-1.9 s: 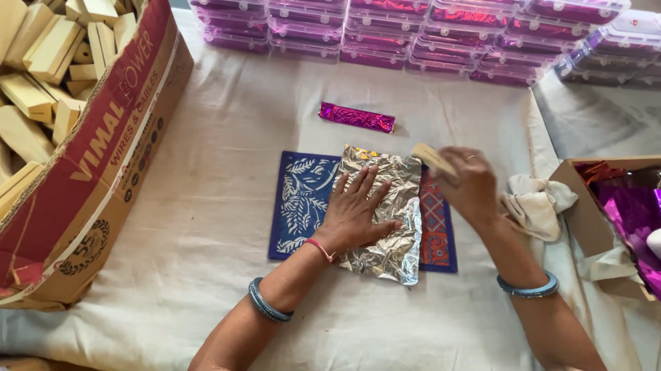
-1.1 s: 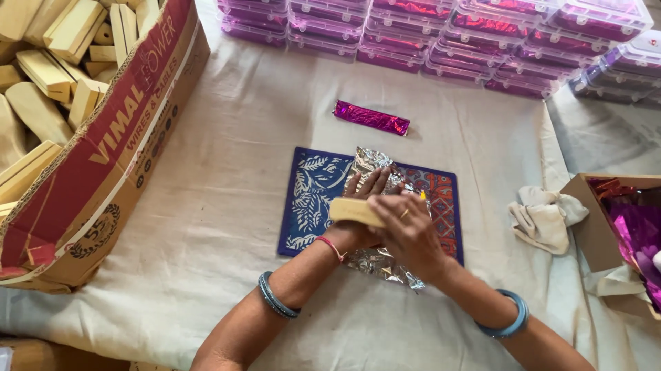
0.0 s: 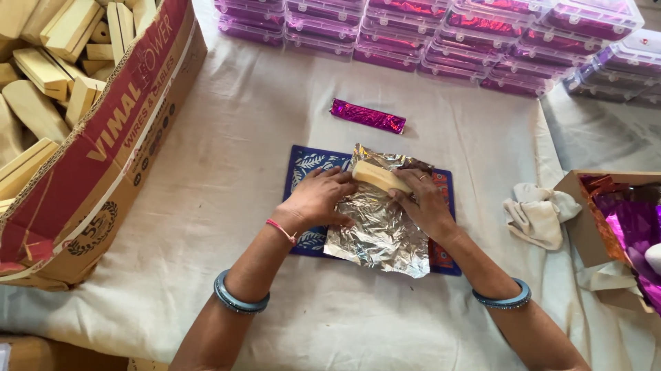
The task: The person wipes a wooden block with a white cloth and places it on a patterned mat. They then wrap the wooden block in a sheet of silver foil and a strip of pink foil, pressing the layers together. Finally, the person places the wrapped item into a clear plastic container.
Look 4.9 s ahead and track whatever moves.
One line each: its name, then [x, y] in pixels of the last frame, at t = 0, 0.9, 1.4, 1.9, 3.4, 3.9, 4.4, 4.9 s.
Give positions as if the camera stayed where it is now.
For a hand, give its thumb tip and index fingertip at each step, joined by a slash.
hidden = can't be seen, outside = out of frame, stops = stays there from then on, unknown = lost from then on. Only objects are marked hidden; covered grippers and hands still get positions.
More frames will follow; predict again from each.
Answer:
wooden block: [382, 179] [394, 184] [393, 186] [396, 186] hidden hidden hidden hidden
left hand: [352, 226]/[358, 188] [349, 227]/[356, 187] [369, 205]/[365, 171] [371, 190]/[379, 165] [373, 199]/[384, 173] [366, 199]/[374, 188] [377, 184]/[363, 170] [375, 202]/[375, 177]
right hand: [390, 192]/[395, 171] [401, 201]/[405, 174] [418, 179]/[429, 151] [417, 181]/[420, 165] [419, 212]/[417, 203] [414, 199]/[417, 188] [404, 209]/[410, 184] [403, 212]/[413, 178]

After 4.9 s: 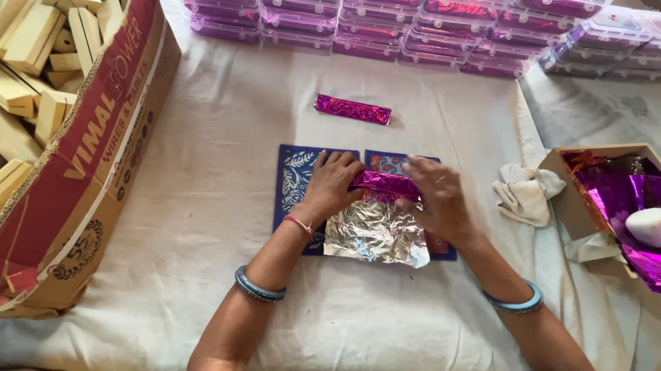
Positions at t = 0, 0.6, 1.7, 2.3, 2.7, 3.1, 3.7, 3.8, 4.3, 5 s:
left hand: [366, 195]/[363, 170] [361, 195]/[359, 168] [383, 225]/[386, 179] [384, 218]/[384, 177] [375, 206]/[381, 179] [362, 190]/[364, 160] [359, 193]/[358, 166] [359, 193]/[357, 166] [358, 195]/[358, 151] [364, 193]/[367, 168]
right hand: [394, 203]/[401, 169] [399, 210]/[398, 188] [405, 208]/[398, 189] [405, 202]/[408, 179] [405, 195]/[406, 174] [401, 198]/[402, 179] [400, 197]/[403, 170] [400, 196]/[402, 170] [401, 199]/[405, 178] [402, 192]/[404, 170]

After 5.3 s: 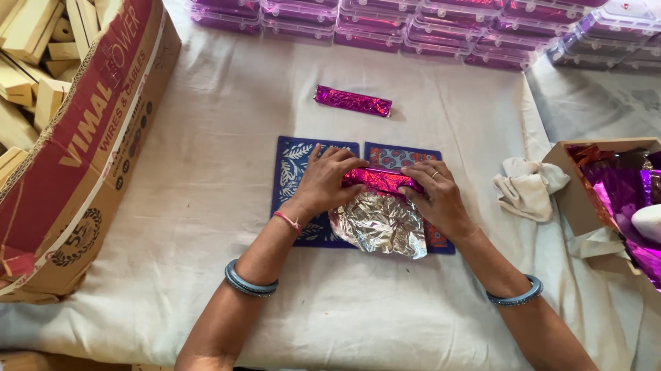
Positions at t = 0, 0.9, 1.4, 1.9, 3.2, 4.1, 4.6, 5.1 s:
pink and silver foil sheet: [380, 209] [383, 203] [379, 202] [386, 197] [396, 196] [387, 197] stops
left hand: [365, 190]/[365, 164] [358, 183]/[364, 165] [327, 156]/[332, 151] [364, 189]/[362, 170] [393, 209]/[391, 169] [363, 187]/[359, 163] [360, 192]/[363, 166] [357, 191]/[360, 172]

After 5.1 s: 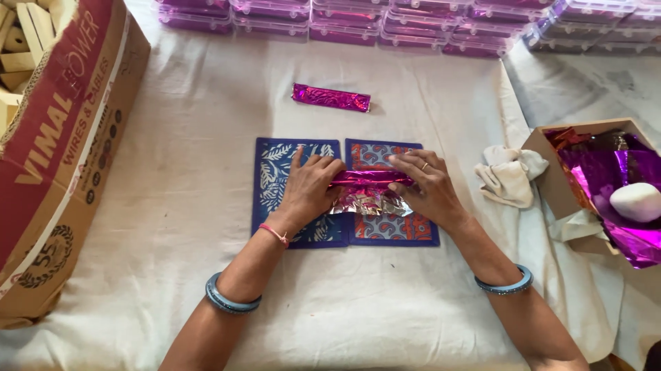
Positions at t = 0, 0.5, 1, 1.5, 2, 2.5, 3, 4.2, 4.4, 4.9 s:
left hand: [342, 189]/[343, 170] [305, 159]/[315, 149] [349, 190]/[349, 172] [348, 195]/[352, 175] [351, 194]/[347, 176] [325, 190]/[322, 176] [379, 203]/[380, 159] [360, 198]/[352, 175] [357, 205]/[349, 178] [355, 209]/[345, 181]
right hand: [390, 187]/[391, 162] [392, 186]/[392, 167] [392, 194]/[391, 177] [389, 191]/[389, 166] [386, 196]/[389, 173] [387, 196]/[387, 174] [388, 195]/[387, 171] [386, 198]/[383, 179] [382, 202]/[382, 173] [392, 222]/[394, 181]

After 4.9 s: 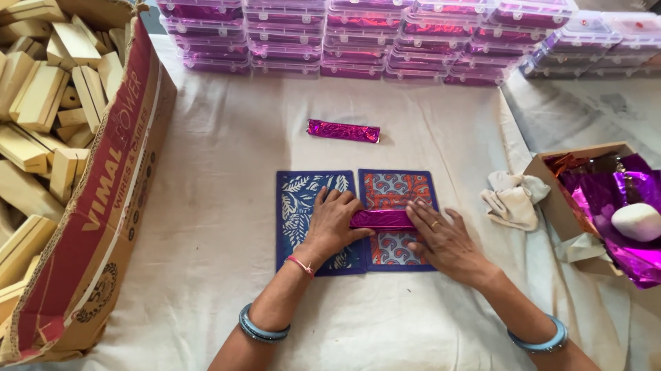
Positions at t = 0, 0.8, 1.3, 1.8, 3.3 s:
pink and silver foil sheet: [383, 220] [409, 168] [415, 141] [424, 139] [424, 139]
left hand: [372, 236]/[361, 210] [367, 225]/[357, 184] [367, 225]/[360, 198] [368, 224]/[361, 200] [242, 333]/[231, 288]
right hand: [408, 247]/[408, 208] [426, 179]/[421, 157] [431, 153]/[429, 132] [459, 193]/[462, 167] [436, 189]/[438, 173]

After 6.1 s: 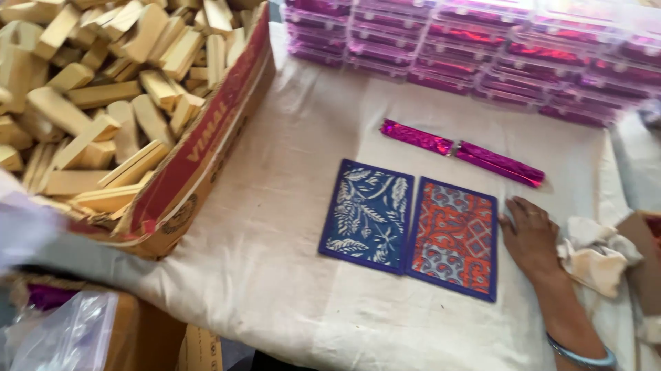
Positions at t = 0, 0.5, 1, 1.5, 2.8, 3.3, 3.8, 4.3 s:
white cloth: [596, 257] [601, 245] [585, 238] [451, 205] [424, 201] [486, 212] [526, 209] [460, 206]
empty clear plastic container: [21, 227] [430, 212] [453, 220] [439, 218] [457, 220] [447, 219] [453, 225] [447, 226]
left hand: [54, 244]/[73, 196] [413, 174]/[409, 172] [422, 253]/[418, 179] [412, 253]/[409, 174] [413, 250]/[402, 172] [413, 253]/[405, 176] [412, 246]/[427, 185] [409, 247]/[422, 185]
right hand: [502, 219]/[509, 202] [551, 260]/[570, 241] [585, 249]/[592, 237] [446, 213]/[449, 191] [407, 205]/[411, 181] [483, 210]/[496, 198] [524, 215]/[540, 202] [449, 196]/[460, 188]

